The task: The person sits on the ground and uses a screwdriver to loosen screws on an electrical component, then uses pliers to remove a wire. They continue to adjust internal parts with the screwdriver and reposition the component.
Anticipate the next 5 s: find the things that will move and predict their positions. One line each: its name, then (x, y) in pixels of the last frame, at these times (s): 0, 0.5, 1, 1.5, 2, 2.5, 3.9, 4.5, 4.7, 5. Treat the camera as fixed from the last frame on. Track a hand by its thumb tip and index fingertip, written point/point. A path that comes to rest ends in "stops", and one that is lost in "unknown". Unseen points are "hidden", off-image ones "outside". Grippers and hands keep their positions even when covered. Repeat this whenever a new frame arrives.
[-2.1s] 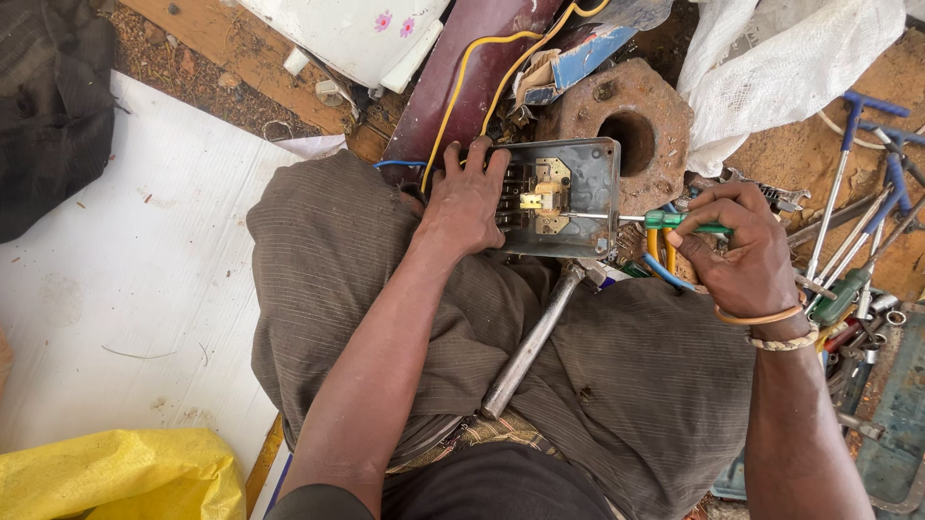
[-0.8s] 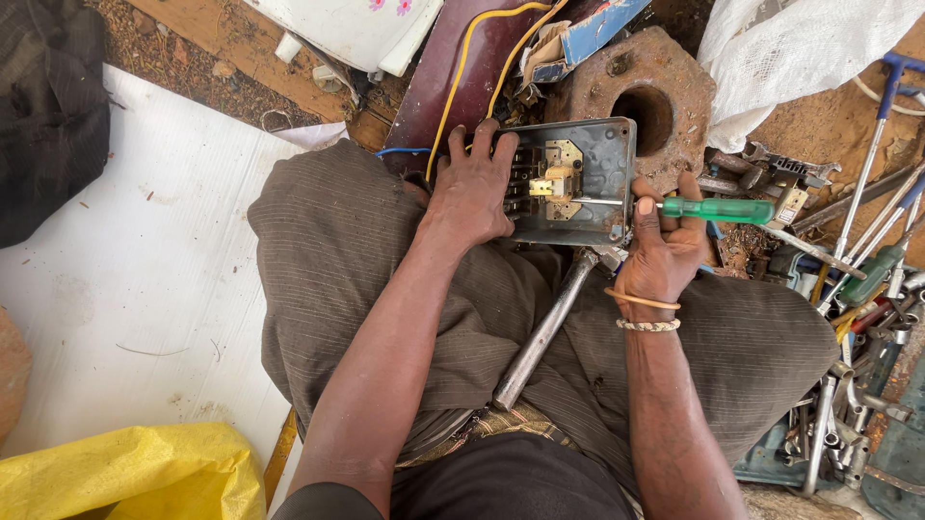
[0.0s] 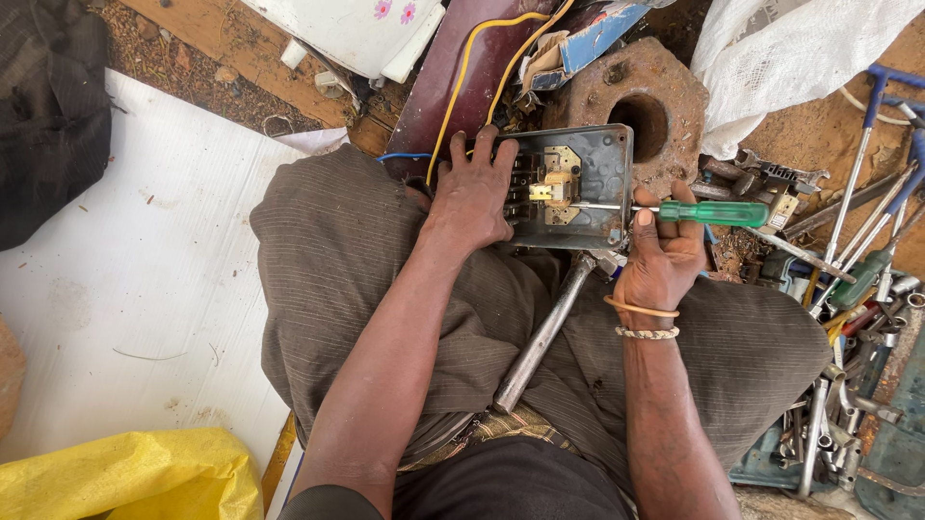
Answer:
green-handled screwdriver: (665, 209) (664, 211) (662, 211) (662, 213) (662, 211) (662, 213) (696, 223) (790, 188) (785, 189) (779, 191)
left hand: (501, 237)/(508, 148) (499, 236)/(508, 147) (498, 237)/(507, 148) (498, 237)/(506, 150) (488, 221)/(498, 151) (492, 220)/(498, 147) (500, 235)/(503, 144) (491, 224)/(499, 148) stops
right hand: (642, 212)/(673, 189) (638, 206)/(677, 182) (637, 210)/(674, 186) (637, 207)/(665, 187) (640, 211)/(670, 191) (636, 206)/(674, 184) (762, 223)/(752, 206) (874, 195)/(844, 180) (874, 196)/(843, 181) (866, 192)/(832, 180)

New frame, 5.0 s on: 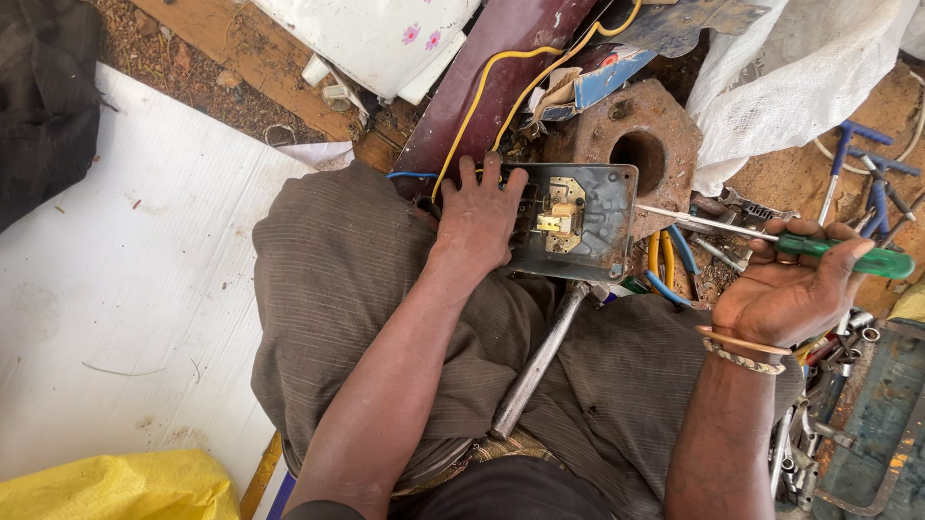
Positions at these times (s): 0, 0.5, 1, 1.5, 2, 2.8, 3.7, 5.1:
green-handled screwdriver: (779, 240) (661, 199) (662, 197) (665, 199) (663, 202) (661, 203) (664, 204) (654, 204)
left hand: (497, 252)/(509, 178) (493, 223)/(503, 174) stops
right hand: (860, 248)/(828, 233) (654, 200)/(690, 184) (652, 191)/(678, 179) (658, 194)/(682, 178) (655, 199)/(682, 180) (653, 203)/(681, 182) (710, 206)/(721, 200) (696, 197)/(704, 197)

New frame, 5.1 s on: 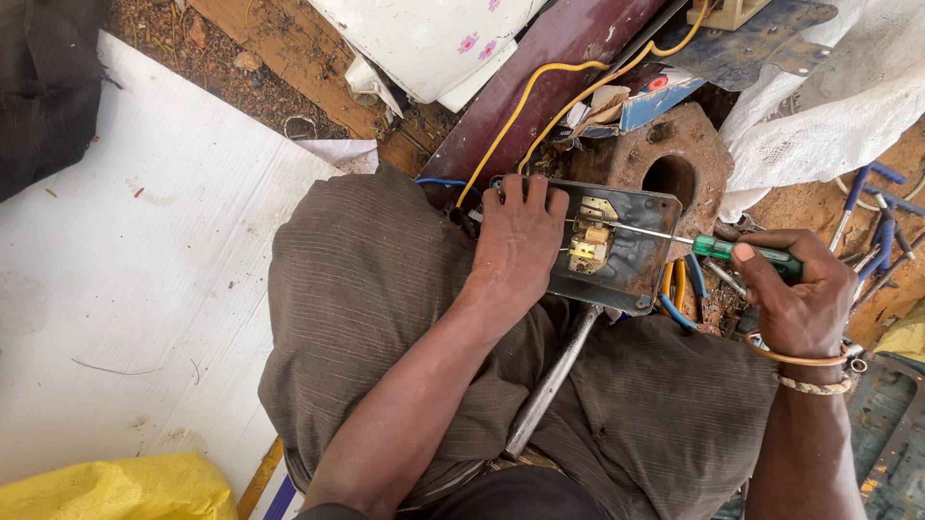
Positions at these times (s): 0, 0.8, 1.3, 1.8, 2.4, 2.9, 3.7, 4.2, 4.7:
green-handled screwdriver: (697, 244) (773, 309) (780, 323) (828, 329) (794, 282) (770, 304) stops
grey metal switch box: (590, 241) (585, 241) (582, 241) (582, 241) (578, 237) (566, 228) (570, 241) (595, 239) (588, 225)
black contactor block: (559, 235) (538, 239) (543, 210) (737, 179) (745, 170) stops
left hand: (530, 247)/(544, 200) (538, 286)/(558, 210) (600, 298)/(649, 186) (812, 245)/(910, 170) (622, 255)/(625, 234) (599, 292)/(595, 238) (585, 269)/(589, 250) (608, 256)/(614, 222) (606, 230)/(618, 186)
right hand: (746, 246)/(752, 245) (826, 348)/(825, 355) (843, 362)/(831, 369) (888, 383)/(868, 378) (834, 332)/(819, 322) (807, 342)/(827, 334) (679, 270)/(701, 246) (700, 268)/(713, 247) (691, 242)/(691, 233)

